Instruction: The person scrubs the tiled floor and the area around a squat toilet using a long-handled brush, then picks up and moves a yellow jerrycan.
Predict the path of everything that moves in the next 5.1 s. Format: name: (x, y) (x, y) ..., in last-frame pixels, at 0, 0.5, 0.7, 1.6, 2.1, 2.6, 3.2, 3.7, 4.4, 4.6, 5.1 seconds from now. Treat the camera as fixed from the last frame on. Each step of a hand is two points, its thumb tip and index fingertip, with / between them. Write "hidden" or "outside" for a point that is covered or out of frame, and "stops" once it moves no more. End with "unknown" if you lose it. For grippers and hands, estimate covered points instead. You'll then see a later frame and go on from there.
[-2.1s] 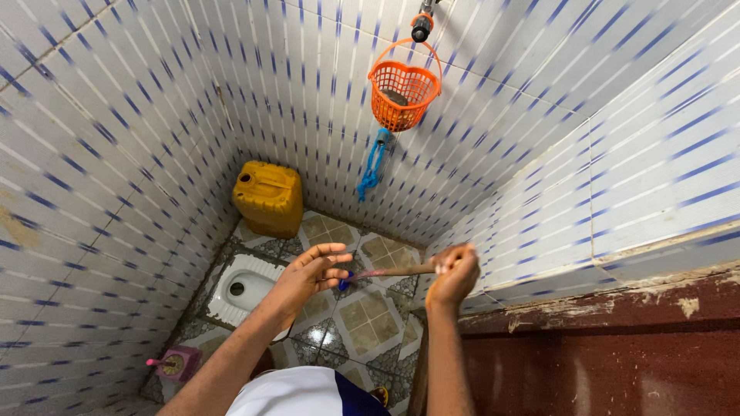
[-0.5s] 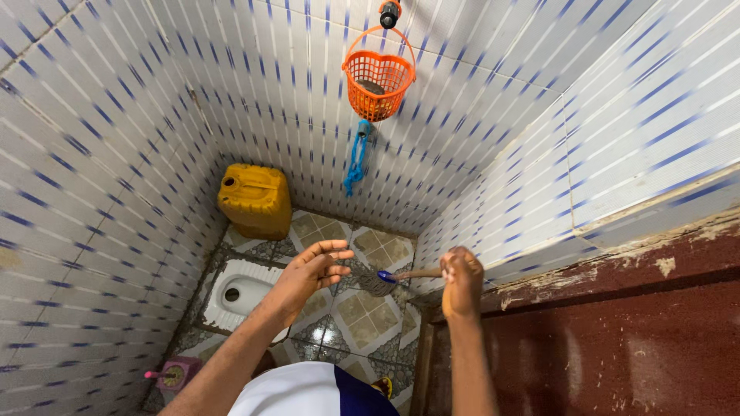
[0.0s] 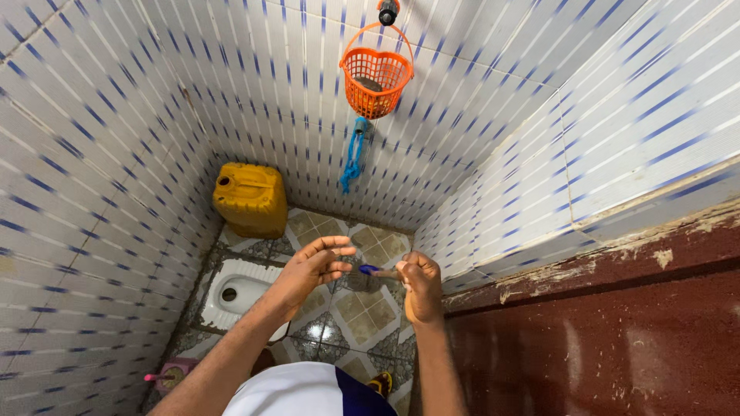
long wooden-handled brush with blue head: (384, 274) (396, 268) (385, 268) (373, 258) (334, 252) (334, 244) (348, 229) (358, 230) (424, 235) (424, 234) (361, 209)
left hand: (333, 253)/(348, 243) (321, 252)/(334, 241) (317, 254)/(330, 243) (304, 250)/(318, 240) (258, 241)/(275, 234) (256, 231)/(272, 222) (276, 227)/(288, 216) (286, 215)/(299, 205) (312, 215)/(325, 206) (316, 214)/(329, 207) (292, 209)/(306, 200)
right hand: (403, 265)/(414, 281) (465, 241)/(459, 247) (446, 245)/(439, 253) (447, 226)/(436, 241) (406, 224)/(395, 241) (384, 221)/(386, 242) (380, 196)/(377, 211) (366, 183)/(380, 204) (456, 212)/(447, 223) (449, 213)/(453, 228) (376, 198)/(385, 210)

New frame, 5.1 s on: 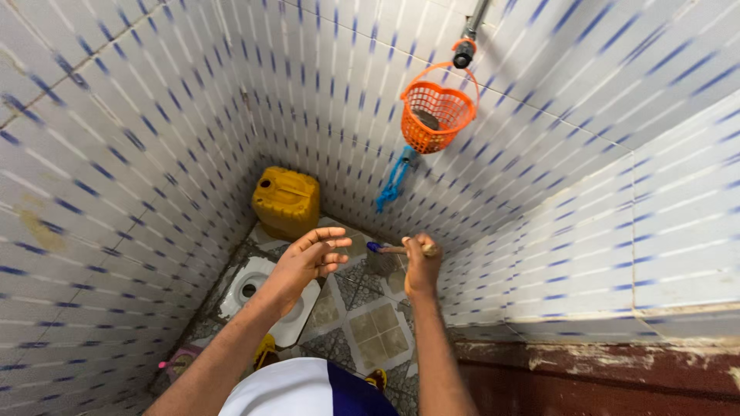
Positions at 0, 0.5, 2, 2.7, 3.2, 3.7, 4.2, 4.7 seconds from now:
long wooden-handled brush with blue head: (392, 248) (381, 269) (379, 274) (416, 270) (414, 276) (419, 280) (419, 271) (408, 268)
right hand: (409, 239)/(417, 254) (401, 251)/(419, 267) (432, 240)/(414, 255) (478, 222)/(464, 245) (463, 239)/(458, 252) (484, 250)/(476, 256) (498, 245)/(486, 264) (462, 233)/(457, 245)

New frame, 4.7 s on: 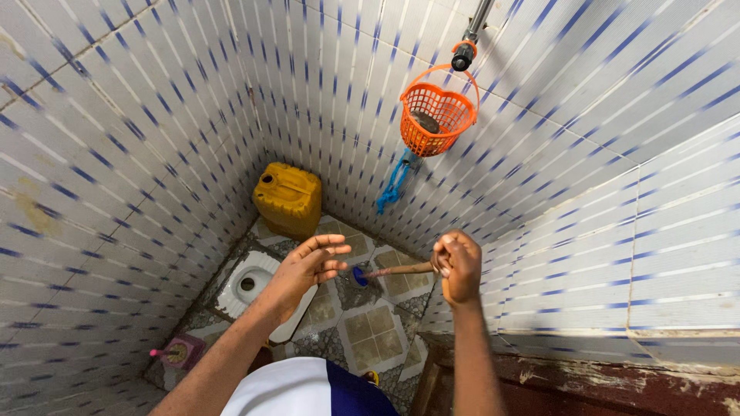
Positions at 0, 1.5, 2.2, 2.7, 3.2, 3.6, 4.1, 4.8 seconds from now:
long wooden-handled brush with blue head: (397, 270) (373, 276) (351, 275) (380, 290) (422, 307) (425, 302) (383, 256) (332, 242)
left hand: (328, 249)/(341, 241) (313, 250)/(327, 242) (321, 250)/(337, 242) (331, 256)/(345, 250) (331, 258)/(346, 251) (326, 255)/(341, 247) (311, 248)/(326, 241) (282, 252)/(297, 241)
right hand: (453, 238)/(448, 250) (408, 249)/(396, 246) (378, 249)/(370, 268) (402, 268)/(397, 285) (458, 278)/(446, 288) (463, 288)/(466, 307) (408, 241)/(407, 252) (349, 229)/(349, 244)

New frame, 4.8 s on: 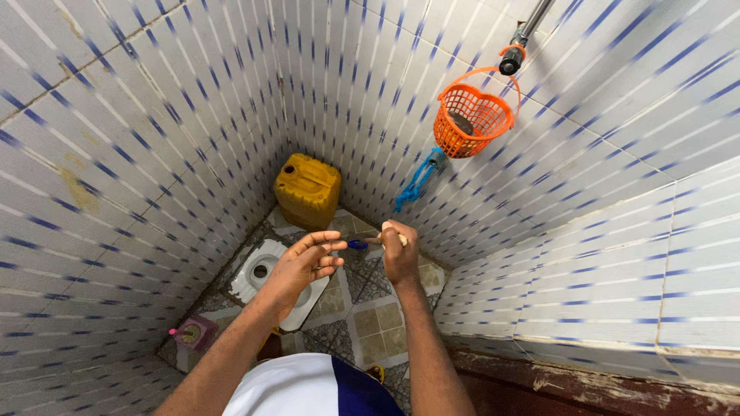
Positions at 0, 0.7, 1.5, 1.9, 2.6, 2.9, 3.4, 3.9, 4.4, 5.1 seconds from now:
long wooden-handled brush with blue head: (371, 240) (396, 271) (433, 295) (414, 281) (413, 281) (400, 280) (405, 268) (372, 272) (388, 282) (384, 281)
left hand: (325, 246)/(338, 237) (362, 249)/(374, 244) (369, 249)/(383, 244) (366, 248)/(380, 242) (357, 251)/(369, 243) (369, 262)/(382, 255) (410, 278)/(415, 270) (407, 230)/(383, 243) (434, 245)/(408, 256) (409, 212)/(399, 232)
right hand: (389, 230)/(388, 245) (417, 270)/(415, 288) (492, 272)/(486, 280) (454, 257)/(443, 269) (488, 248)/(474, 245) (433, 240)/(420, 238) (437, 254)/(421, 239) (471, 297)/(458, 289) (470, 298)/(458, 288) (474, 291)/(463, 281)

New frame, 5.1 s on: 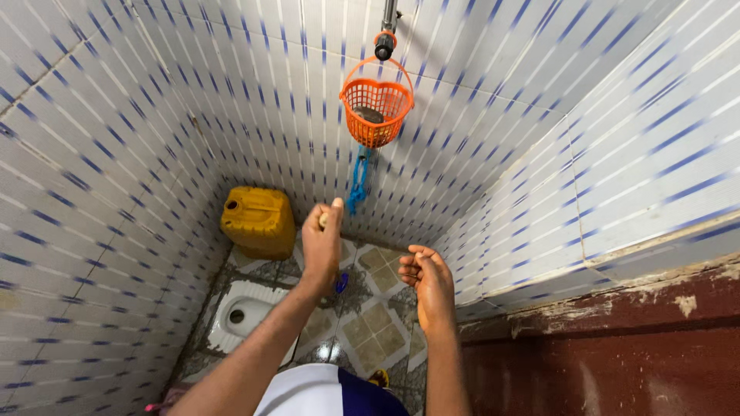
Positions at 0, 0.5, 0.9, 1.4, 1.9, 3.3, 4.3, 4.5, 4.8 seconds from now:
long wooden-handled brush with blue head: (335, 277) (337, 274) (342, 263) (345, 271) (352, 276) (367, 273) (384, 260) (396, 274) (391, 277)
left hand: (337, 205)/(335, 227) (334, 204)/(335, 227) (354, 215)/(342, 231) (343, 211)/(340, 238) (359, 218)/(359, 237) (401, 242)/(391, 262) (411, 245)/(401, 266) (426, 274)/(407, 287) (377, 225)/(396, 237)
right hand: (420, 257)/(409, 252) (418, 255)/(407, 250) (414, 257)/(403, 252) (416, 260)/(404, 255) (421, 263)/(411, 258) (427, 268)/(416, 263) (421, 266)/(409, 261) (390, 277)/(392, 269) (386, 264)/(380, 272)

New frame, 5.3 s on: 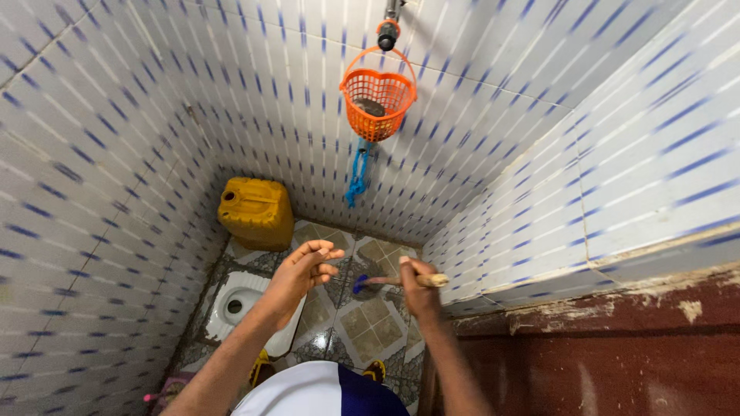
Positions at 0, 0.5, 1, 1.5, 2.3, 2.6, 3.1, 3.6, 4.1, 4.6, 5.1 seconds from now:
long wooden-handled brush with blue head: (390, 281) (421, 281) (398, 280) (313, 263) (308, 280) (372, 300) (417, 330) (399, 326) (385, 331) (368, 347) (372, 349)
left hand: (320, 251)/(331, 250) (300, 256)/(311, 251) (287, 259)/(299, 256) (232, 262)/(247, 259) (246, 280)/(261, 275) (309, 299)/(320, 293) (355, 317)/(364, 311) (303, 318)/(315, 312) (279, 321)/(294, 314) (298, 325)/(308, 318) (307, 326)/(319, 318)
right hand: (403, 262)/(408, 280) (456, 256)/(448, 264) (421, 261)/(427, 267) (335, 239)/(342, 249) (310, 255)/(327, 269) (374, 279)/(387, 292) (433, 307)/(439, 328) (420, 312)/(429, 329) (421, 302)/(421, 305) (391, 322)/(387, 332) (410, 315)/(406, 313)

